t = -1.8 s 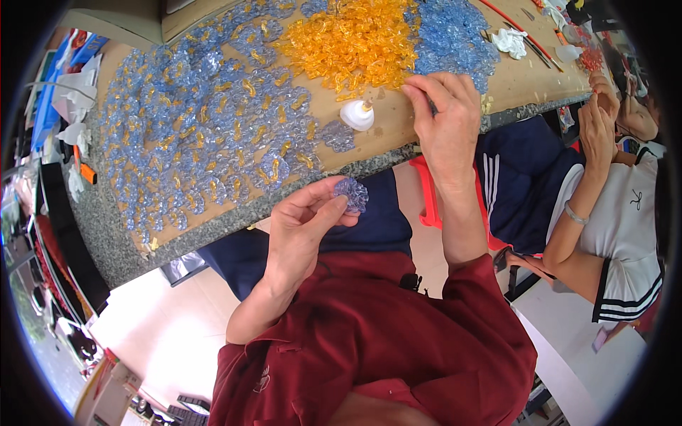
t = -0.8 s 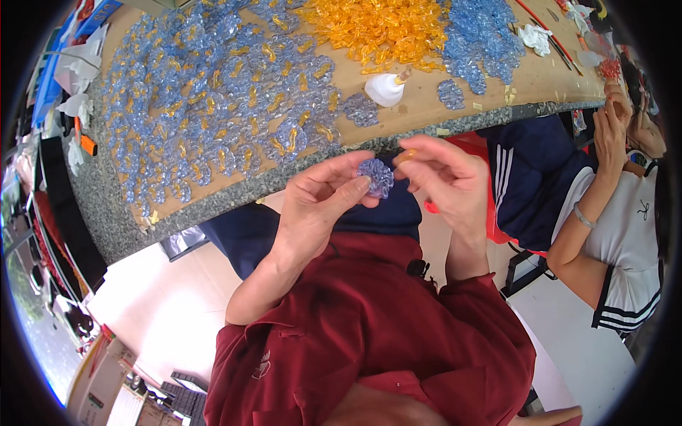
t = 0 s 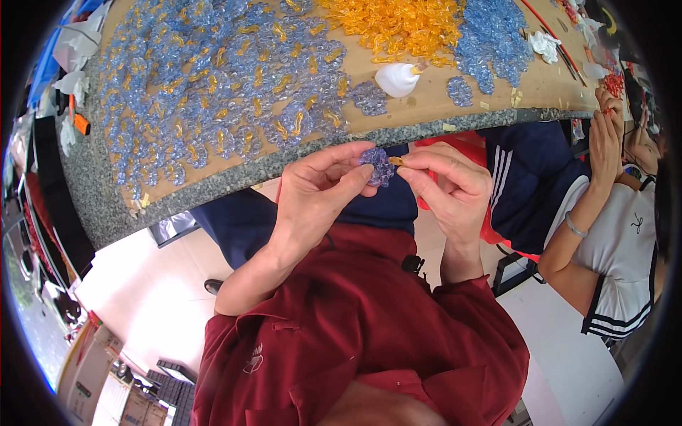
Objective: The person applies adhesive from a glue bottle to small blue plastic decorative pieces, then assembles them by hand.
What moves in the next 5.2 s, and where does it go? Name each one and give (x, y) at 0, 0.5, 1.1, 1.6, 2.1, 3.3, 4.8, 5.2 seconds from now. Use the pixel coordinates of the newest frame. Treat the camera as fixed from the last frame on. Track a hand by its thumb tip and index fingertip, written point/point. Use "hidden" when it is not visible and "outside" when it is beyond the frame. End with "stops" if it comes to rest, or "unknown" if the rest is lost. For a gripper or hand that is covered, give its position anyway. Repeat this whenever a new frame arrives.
blue plastic flower piece: hidden hidden (377, 162) (378, 165) (379, 168) (371, 169) outside hidden
small orange plastic piece: (395, 161) (390, 163) (384, 160) (382, 164) (380, 168) (373, 174) hidden hidden
right hand: (407, 171)/(409, 156) (398, 178)/(404, 164) (393, 179)/(394, 166) (390, 184)/(393, 167) (398, 187)/(393, 171) (388, 190)/(391, 175) (415, 120)/(428, 99) (382, 102)/(407, 68)

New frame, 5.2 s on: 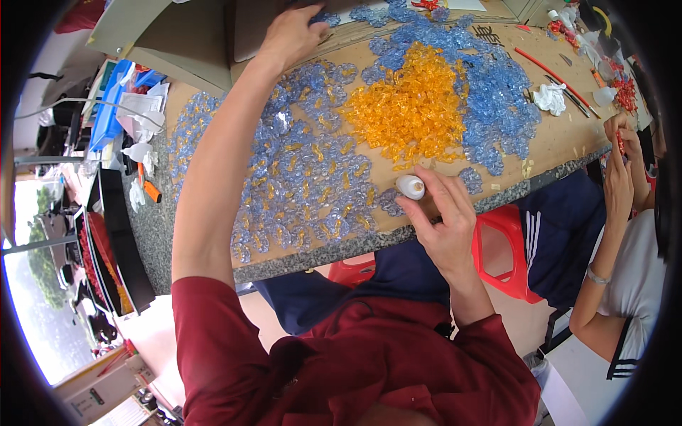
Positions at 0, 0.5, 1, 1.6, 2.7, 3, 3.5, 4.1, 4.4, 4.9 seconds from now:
white glue bottle: (410, 186) (436, 194) (428, 232) (440, 272) (445, 210) (408, 185) stops
blue plastic flower piece: (327, 19) (320, 16) (389, 248) (379, 241) (386, 250) (393, 253) (399, 250) (406, 250) stops
small orange plastic piece: hidden hidden hidden hidden hidden hidden (451, 155) (428, 237) (424, 243) (414, 248)
left hand: (324, 23)/(319, 6) (335, 29)/(324, 6) (379, 248)/(380, 223) (368, 241)/(371, 224) (377, 251)/(379, 228) (382, 255)/(386, 234) (387, 252)/(392, 231) (395, 252)/(399, 229) stops
right hand: (405, 201)/(421, 170) (422, 200)/(436, 179) (406, 242)/(418, 209) (421, 273)/(439, 244) (434, 220)/(452, 189) (418, 195)/(428, 170) (459, 160)/(461, 148) (438, 242)/(434, 225) (431, 253)/(428, 237) (420, 261)/(421, 246)

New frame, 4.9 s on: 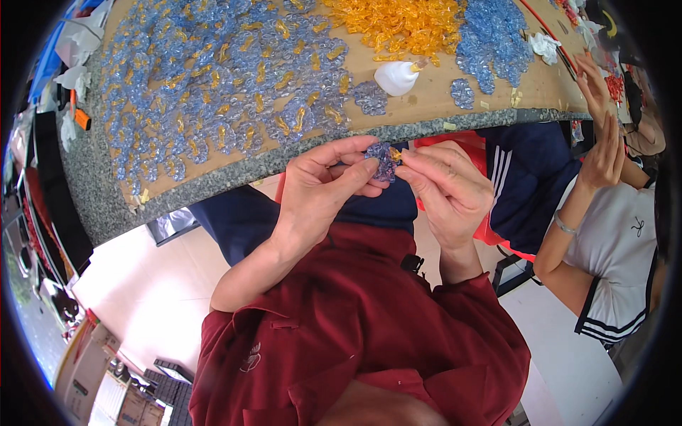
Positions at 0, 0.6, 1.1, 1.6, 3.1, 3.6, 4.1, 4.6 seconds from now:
small orange plastic piece: (395, 155) (389, 153) (389, 156) (389, 153) (384, 148) (386, 155) (373, 158) (378, 161)
right hand: (400, 172)/(406, 153) (388, 179)/(396, 161) (391, 178)/(397, 160) (393, 172)/(403, 157) (394, 166)/(398, 152) (394, 170)/(398, 155) (388, 178)/(388, 160) (392, 177)/(392, 160)

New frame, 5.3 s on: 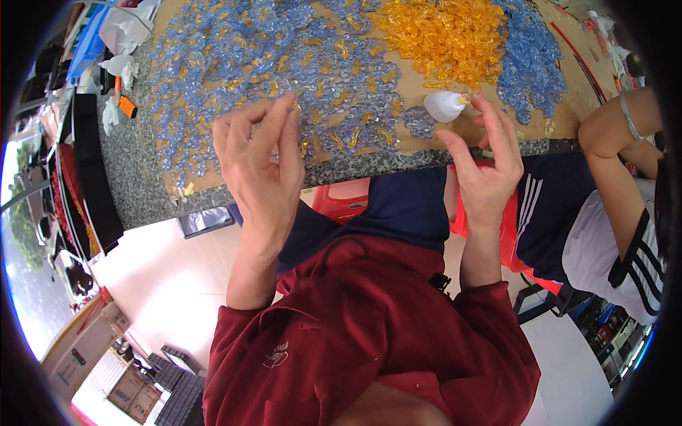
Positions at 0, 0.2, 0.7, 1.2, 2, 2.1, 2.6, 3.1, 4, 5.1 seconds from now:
white glue bottle: (444, 105) (444, 105) (493, 120) (501, 160) (452, 197) (453, 200) (445, 197) (444, 193) (434, 111) (432, 110)
blue plastic flower piece: (419, 121) (419, 121) (419, 121) (457, 155) (383, 157) (382, 156) (385, 159) (384, 156) (389, 171) (404, 183)
left hand: (297, 119)/(291, 97) (350, 149)/(341, 117) (391, 143)/(383, 114) (445, 178)/(452, 135) (363, 164)/(364, 137) (364, 163)/(364, 136) (369, 161)/(369, 135) (367, 162)/(367, 137) (374, 174)/(376, 149) (386, 183)/(395, 163)
right hand: (445, 133)/(475, 98) (433, 121)/(458, 83) (476, 122)/(491, 110) (487, 158)/(499, 134) (429, 203)/(453, 167) (427, 205)/(450, 169) (423, 204)/(443, 169) (422, 200)/(442, 165) (430, 127)/(441, 102) (462, 99)/(467, 96)

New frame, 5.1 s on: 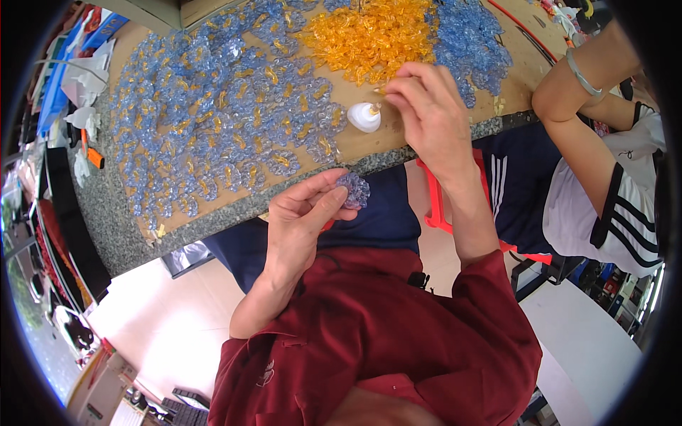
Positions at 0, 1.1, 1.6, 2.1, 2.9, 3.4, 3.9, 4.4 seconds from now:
small orange plastic piece: (380, 91) (392, 150) (367, 187) (365, 190) (364, 197) (359, 201) stops
left hand: (336, 194)/(342, 173) (334, 204)/(334, 179) (351, 196)/(351, 173) (354, 198)/(354, 176) (356, 202)/(362, 183) (352, 204)/(357, 188) unknown
right hand: (395, 96)/(398, 92) (400, 163)/(399, 148) (375, 204)/(375, 190) (377, 206)/(373, 195) (386, 214)/(379, 199) (374, 216)/(371, 204) stops

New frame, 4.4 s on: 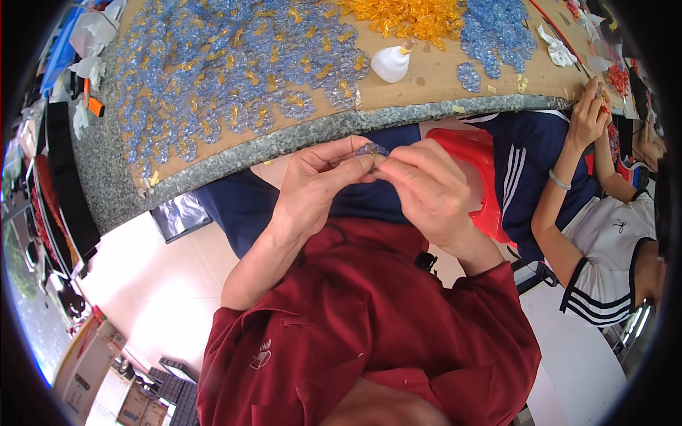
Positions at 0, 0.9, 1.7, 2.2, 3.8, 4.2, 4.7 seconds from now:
blue plastic flower piece: (371, 152) (367, 152) (379, 144) (378, 150) (261, 28) hidden hidden
small orange plastic piece: (374, 159) (372, 153) (375, 145) (380, 157) hidden hidden hidden
left hand: (362, 158)/(370, 143) (356, 154)/(362, 136) (352, 150)/(363, 136) (363, 161)/(368, 145) (275, 18)/(268, 11) outside outside
right hand: (390, 172)/(387, 157) (387, 159)/(385, 147) (381, 160)/(381, 126) (383, 163)/(383, 136) (400, 85)/(419, 59) (383, 81)/(398, 57) (384, 85)/(395, 60)

